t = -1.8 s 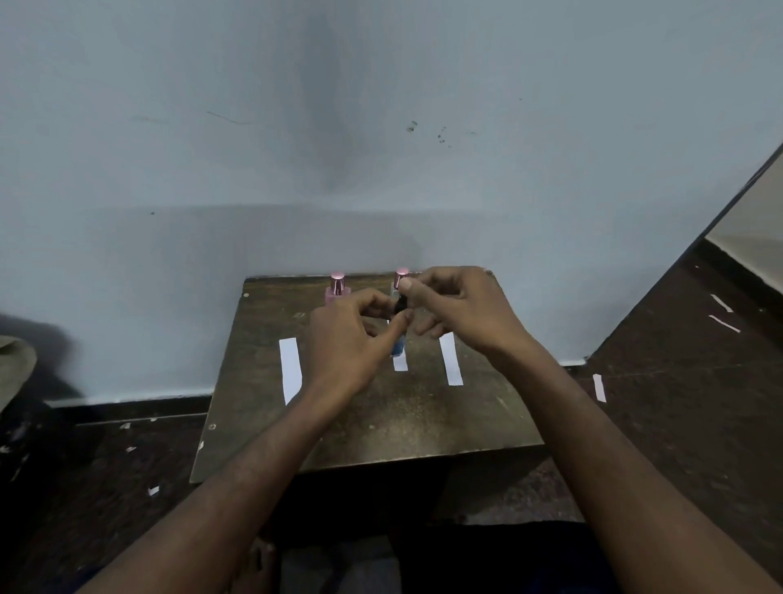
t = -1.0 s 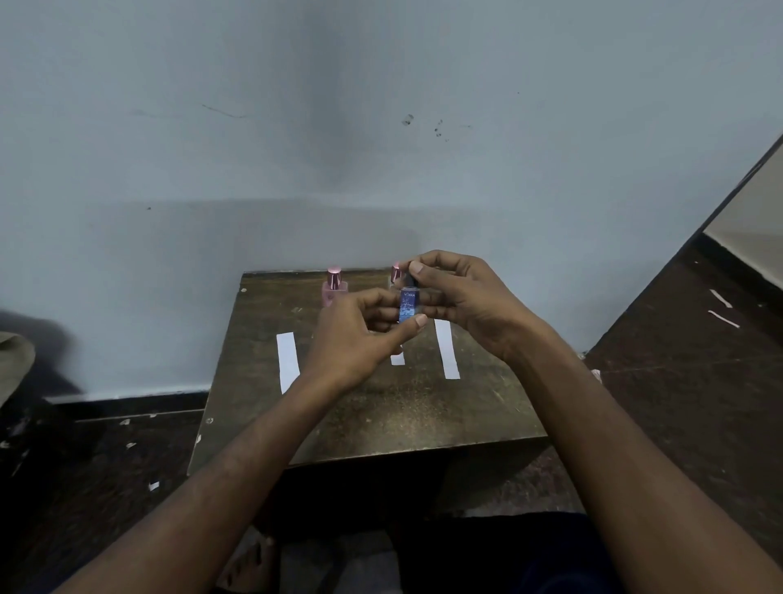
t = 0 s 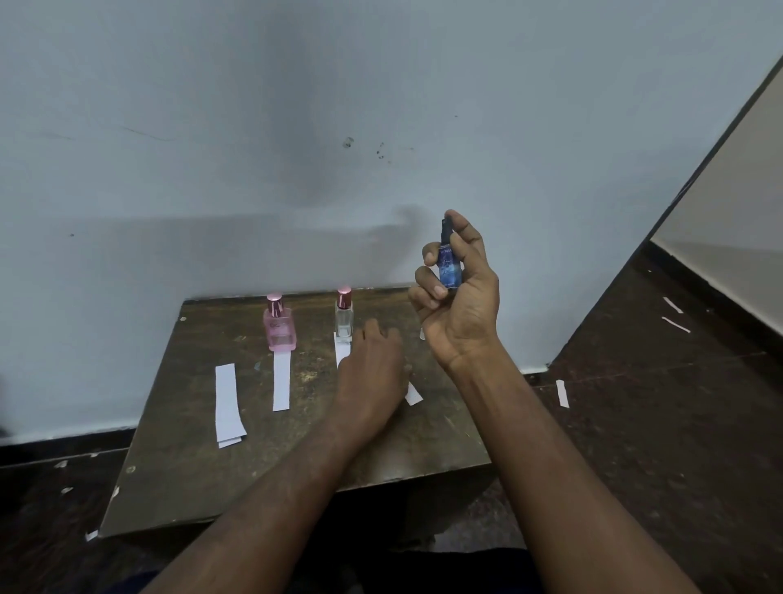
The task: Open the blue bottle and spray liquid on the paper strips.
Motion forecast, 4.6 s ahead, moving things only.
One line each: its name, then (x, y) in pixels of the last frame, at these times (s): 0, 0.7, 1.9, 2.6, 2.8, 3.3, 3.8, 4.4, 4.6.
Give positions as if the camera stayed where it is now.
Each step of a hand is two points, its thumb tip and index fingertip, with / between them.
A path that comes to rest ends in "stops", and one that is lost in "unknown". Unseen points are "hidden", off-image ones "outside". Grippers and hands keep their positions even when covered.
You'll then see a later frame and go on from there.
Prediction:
small blue spray bottle: (449, 260) (408, 272) (151, 284) (133, 273) (116, 264) (114, 248) (112, 233) (134, 230) (169, 238)
white paper strip: (412, 392) (368, 394) (59, 282) outside outside outside outside outside outside
left hand: (406, 359)/(393, 344) (357, 353)/(378, 343) (56, 313)/(52, 297) (1, 315)/outside outside outside outside (7, 327)/outside (23, 328)/(12, 322)
right hand: (449, 242)/(441, 219) (419, 259)/(411, 238) (154, 265)/(137, 240) (137, 249)/(122, 229) (116, 228)/(102, 220) (92, 224)/(77, 230) (146, 218)/(131, 211) (166, 210)/(149, 205) (140, 214)/(133, 214)

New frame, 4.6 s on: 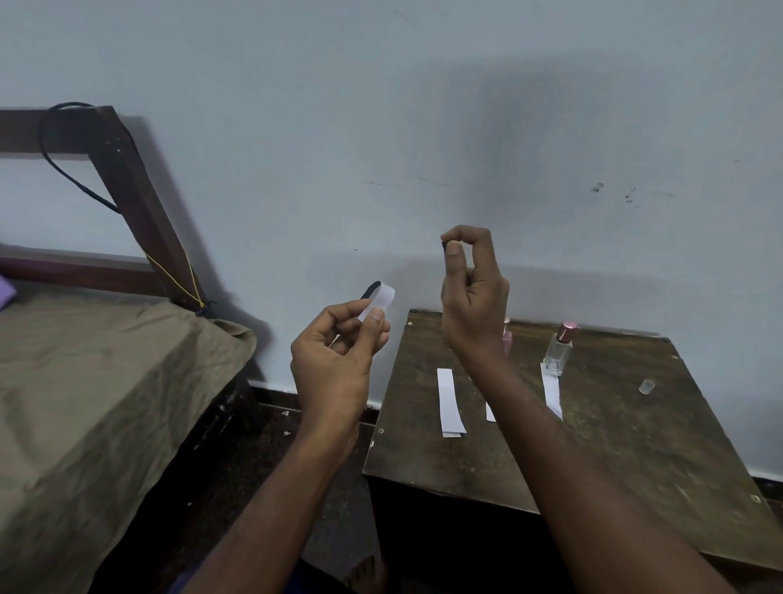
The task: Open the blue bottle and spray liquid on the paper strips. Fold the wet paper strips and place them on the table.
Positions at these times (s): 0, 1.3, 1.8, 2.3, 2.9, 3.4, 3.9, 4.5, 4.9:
small blue spray bottle: (476, 263) (629, 316) (700, 318) (660, 352) (631, 370) (635, 361) stops
white paper strip: (382, 296) (425, 334) (474, 304) (442, 307) (465, 338) (504, 353) (534, 379) (522, 417) (544, 395)
left hand: (377, 312)/(371, 307) (396, 320)/(393, 317) (462, 319)/(466, 308) (429, 305)/(433, 305) (453, 325)/(448, 325) (483, 340)/(478, 348) (530, 356)/(541, 347) (536, 390)/(512, 345) (539, 367)/(531, 374)
right hand: (454, 243)/(447, 243) (566, 306)/(588, 284) (644, 303)/(652, 310) (613, 337)/(619, 327) (593, 357)/(605, 351) (603, 367)/(634, 330) (558, 334)/(551, 333) (527, 391)/(529, 383) (547, 386)/(542, 369)

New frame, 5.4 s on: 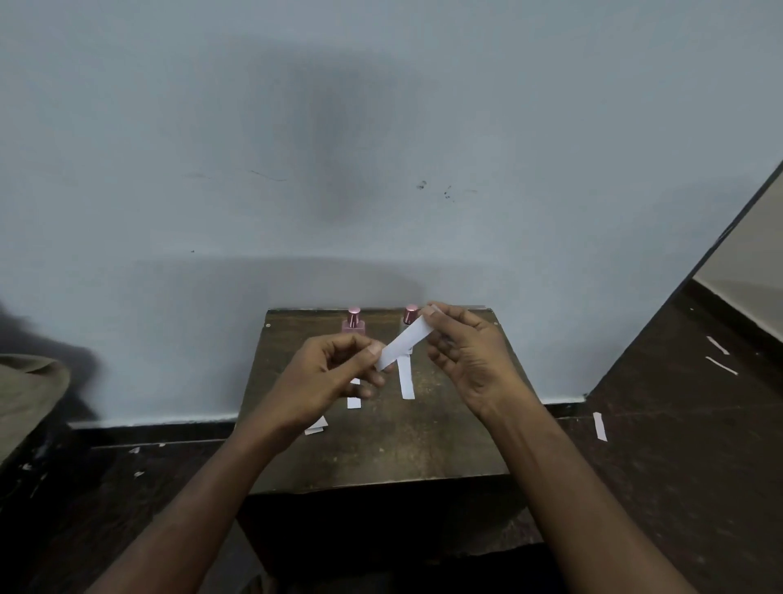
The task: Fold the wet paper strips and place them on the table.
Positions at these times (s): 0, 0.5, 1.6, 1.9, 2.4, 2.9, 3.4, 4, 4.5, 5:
white paper strip: (405, 340) (403, 338) (424, 368) (407, 349) (376, 354) (420, 265) (452, 289) (352, 359) (397, 337) (398, 313)
left hand: (375, 348)/(387, 361) (368, 351)/(368, 351) (415, 451)/(398, 395) (415, 452)/(399, 393) (409, 451)/(397, 391) (412, 454)/(399, 392) (411, 455)/(399, 393) (350, 329)/(407, 337) (279, 309)/(384, 312) (419, 456)/(391, 389)
right hand: (423, 312)/(427, 308) (437, 318)/(437, 321) (438, 352)/(439, 360) (422, 359)/(433, 362) (393, 340)/(398, 346) (444, 269)/(446, 278) (414, 305)/(432, 312) (397, 345)/(402, 350) (437, 323)/(442, 329) (415, 356)/(425, 355)

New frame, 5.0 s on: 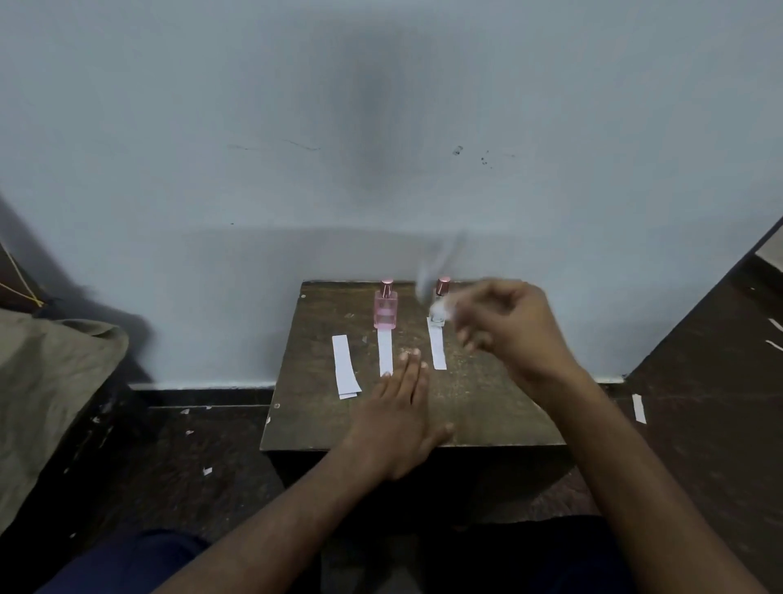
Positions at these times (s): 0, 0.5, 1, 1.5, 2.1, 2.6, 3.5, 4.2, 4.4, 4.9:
white paper strip: (432, 279) (427, 344) (524, 269) (420, 313) (415, 343) (433, 337) (462, 321) (478, 326) (627, 219) (470, 338)
left hand: (451, 423)/(422, 359) (449, 421)/(423, 359) (449, 422)/(423, 357) (450, 421)/(423, 359) (378, 299)/(436, 325) (406, 306)/(437, 329) (436, 344)/(437, 340) (421, 346)/(424, 338) (452, 386)/(430, 333) (453, 403)/(426, 353)
right hand: (449, 322)/(460, 322) (440, 325)/(450, 332) (511, 264)/(518, 275) (456, 318)/(469, 320) (453, 326)/(455, 327) (475, 320)/(468, 315) (496, 296)/(492, 291) (502, 294)/(502, 284) (554, 236)/(555, 220) (483, 324)/(487, 318)

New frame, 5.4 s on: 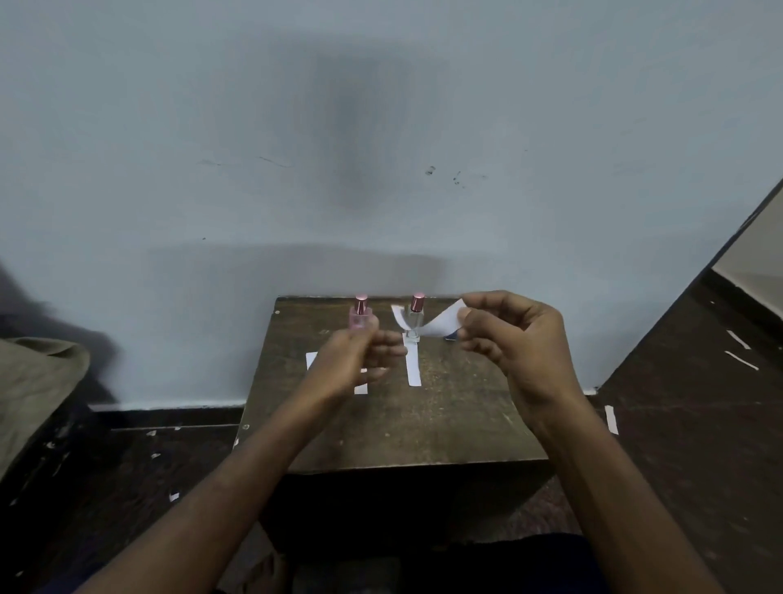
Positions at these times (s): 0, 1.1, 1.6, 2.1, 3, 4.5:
white paper strip: (429, 325) (397, 327) (399, 322) (444, 328) (464, 381) (464, 381)
left hand: (376, 317)/(400, 343) (310, 271)/(430, 302) (309, 269)/(430, 303) (375, 295)/(432, 333) (457, 376)/(439, 405) (447, 359)/(448, 344)
right hand: (467, 321)/(465, 310) (456, 312)/(454, 305) (457, 310)/(455, 304) (487, 312)/(484, 310) (475, 337)/(474, 341) (458, 299)/(462, 293)

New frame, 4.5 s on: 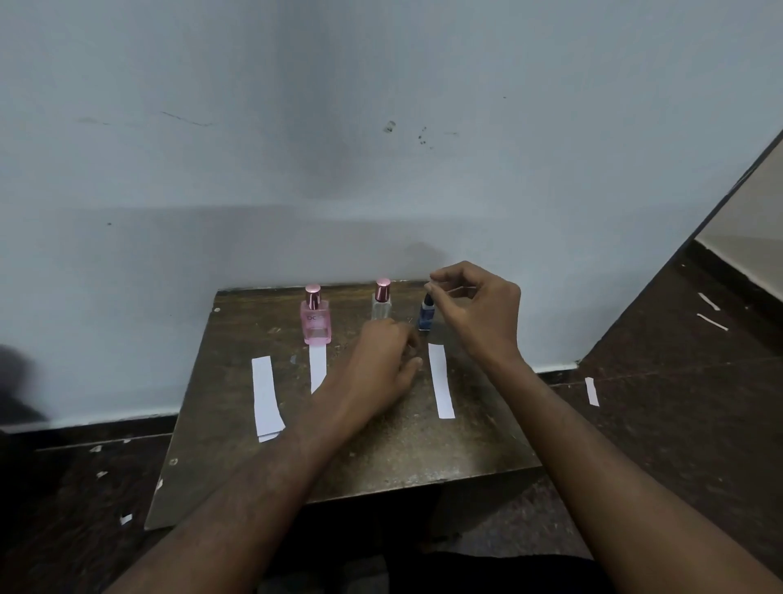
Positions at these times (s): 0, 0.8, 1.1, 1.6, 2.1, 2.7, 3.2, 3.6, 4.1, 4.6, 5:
small blue spray bottle: (426, 315) (431, 314) (469, 300) (471, 298) (444, 305) (441, 312) stops
white paper strip: (440, 381) (440, 381) (442, 380) (447, 350) stops
small clear bottle cap: (429, 289) (433, 290) (478, 278) (476, 282) (449, 286) (446, 292) stops
left hand: (420, 356)/(420, 337) (416, 368)/(417, 352) (444, 376)/(437, 344) (447, 349)/(437, 319) (447, 349)/(430, 326) (444, 351)/(427, 326) (446, 352)/(429, 324) (438, 359)/(422, 331) (359, 383)/(343, 350) (342, 447)/(298, 386) (323, 471)/(279, 395)
right hand: (430, 285)/(434, 277) (427, 295)/(437, 287) (469, 284)/(483, 265) (467, 288)/(478, 267) (440, 292)/(448, 272) (438, 299)/(444, 286) (436, 301)/(446, 285) (453, 285)/(478, 270) (411, 327)/(422, 308) (381, 408)/(419, 347) (374, 443)/(414, 380)

